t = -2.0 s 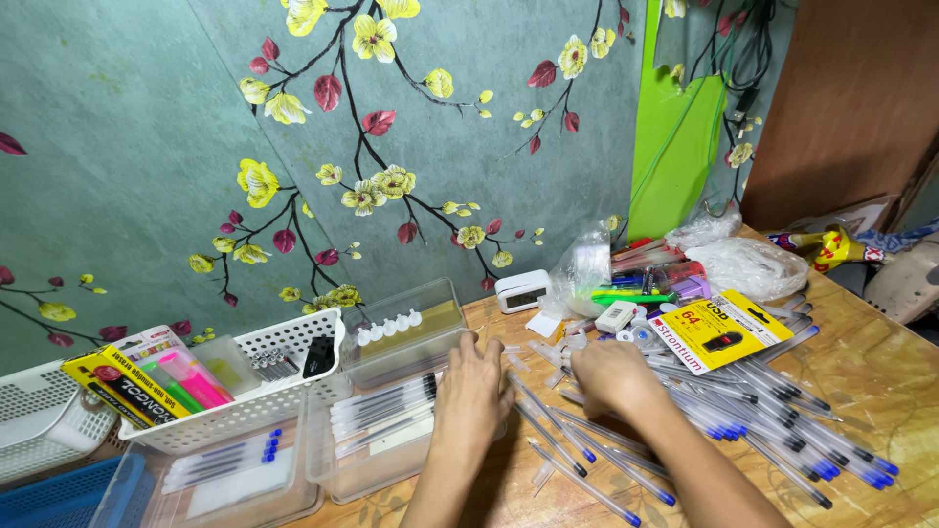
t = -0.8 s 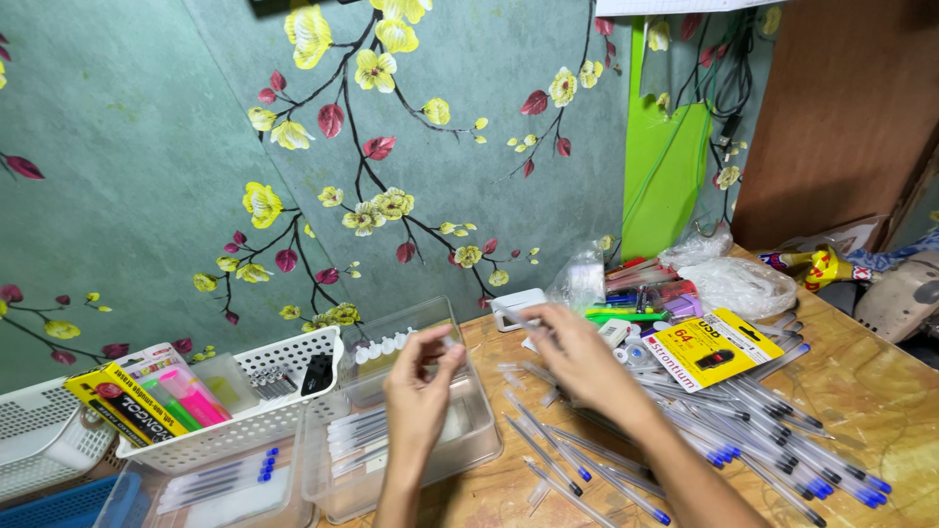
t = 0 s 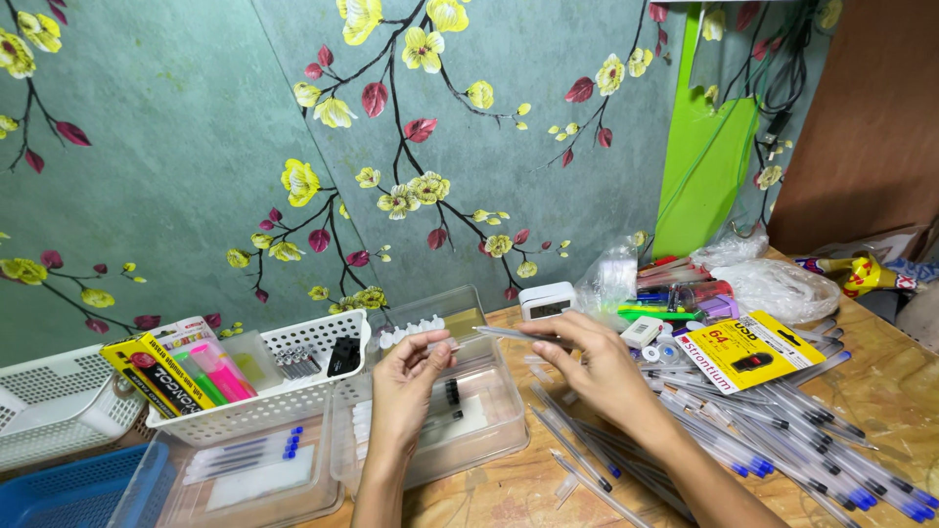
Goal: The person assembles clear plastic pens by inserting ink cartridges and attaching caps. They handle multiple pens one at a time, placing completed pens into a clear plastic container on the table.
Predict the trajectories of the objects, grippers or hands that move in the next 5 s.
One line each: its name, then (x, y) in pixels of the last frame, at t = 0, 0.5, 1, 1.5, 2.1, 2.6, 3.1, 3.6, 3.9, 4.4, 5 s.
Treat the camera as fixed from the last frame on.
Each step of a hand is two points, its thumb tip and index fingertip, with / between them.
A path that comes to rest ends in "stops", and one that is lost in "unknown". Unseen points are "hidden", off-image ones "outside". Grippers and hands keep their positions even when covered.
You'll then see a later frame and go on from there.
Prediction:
clear pen with black end: (525, 337) (524, 344) (518, 348) (496, 371) (478, 355) stops
clear pen cap: (445, 346) (463, 350) (465, 356) (454, 371) (416, 362) stops
left hand: (445, 346)/(446, 334) (466, 355)/(467, 338) (474, 361)/(479, 348) (475, 370)/(475, 370) (440, 358)/(446, 357) (444, 353)/(451, 352) (441, 346)/(449, 350) stops
right hand: (537, 347)/(527, 327) (540, 356)/(532, 334) (539, 360)/(532, 331) (511, 376)/(516, 368) (517, 364)/(513, 338) (547, 347)/(540, 327) (537, 352)/(537, 330) (537, 345)/(535, 339) (537, 348)/(539, 332) (532, 360)/(536, 330) (529, 367)/(534, 336)

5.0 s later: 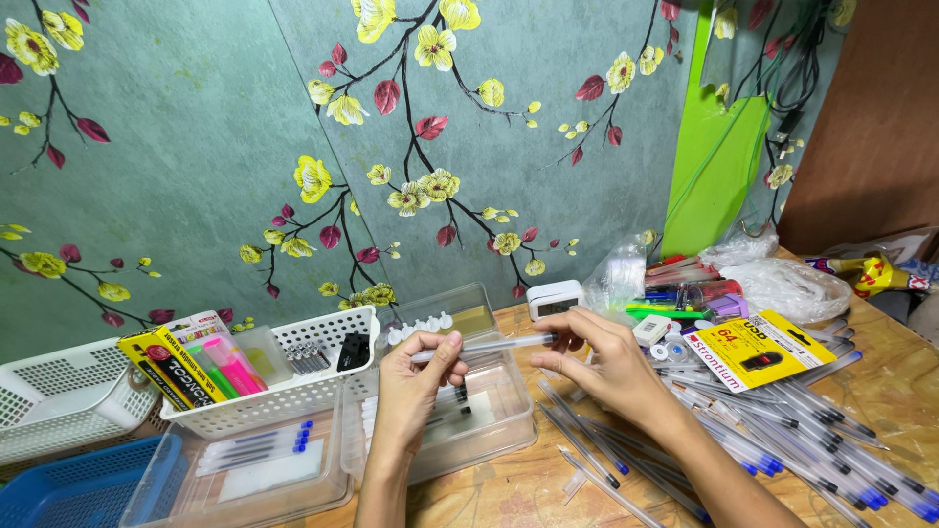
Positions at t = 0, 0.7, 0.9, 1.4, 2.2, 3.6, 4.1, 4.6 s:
clear pen with black end: (489, 346) (478, 346) (476, 348) (479, 348) (482, 348) (511, 357) (533, 334) (524, 329)
clear pen cap: (424, 356) (412, 353) (411, 354) (415, 355) (419, 356) (492, 343) (590, 317) (582, 316)
left hand: (454, 339)/(460, 347) (438, 336)/(442, 346) (438, 336)/(443, 346) (443, 337)/(449, 347) (445, 338)/(451, 347) (514, 361)/(514, 349) (495, 353)/(496, 334) (468, 349)/(467, 332)
right hand: (539, 362)/(544, 331) (543, 349)/(546, 332) (541, 339)/(546, 342) (536, 351)/(541, 338) (539, 353)/(538, 323) (526, 383)/(534, 367) (561, 328)/(560, 317) (578, 321)/(569, 308)

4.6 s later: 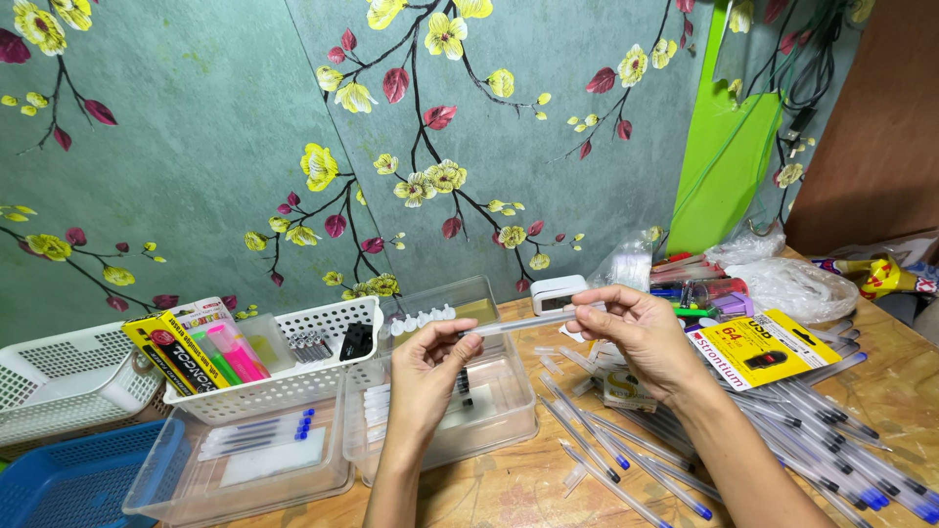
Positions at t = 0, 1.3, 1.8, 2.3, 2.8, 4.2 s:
clear pen with black end: (531, 321) (417, 415) (410, 418) (407, 419) (388, 426) (388, 426)
small white and yellow box: (628, 390) (628, 390) (628, 390) (628, 390) hidden (518, 335)
left hand: (475, 340)/(474, 323) (386, 424)/(383, 407) (381, 432)/(379, 401) (376, 417)/(382, 399) (422, 399)/(411, 378) (503, 358)/(489, 328)
right hand: (586, 314)/(577, 302) (476, 403)/(471, 393) (464, 413)/(463, 389) (456, 412)/(458, 395) (505, 355)/(512, 345) (529, 361)/(529, 327)

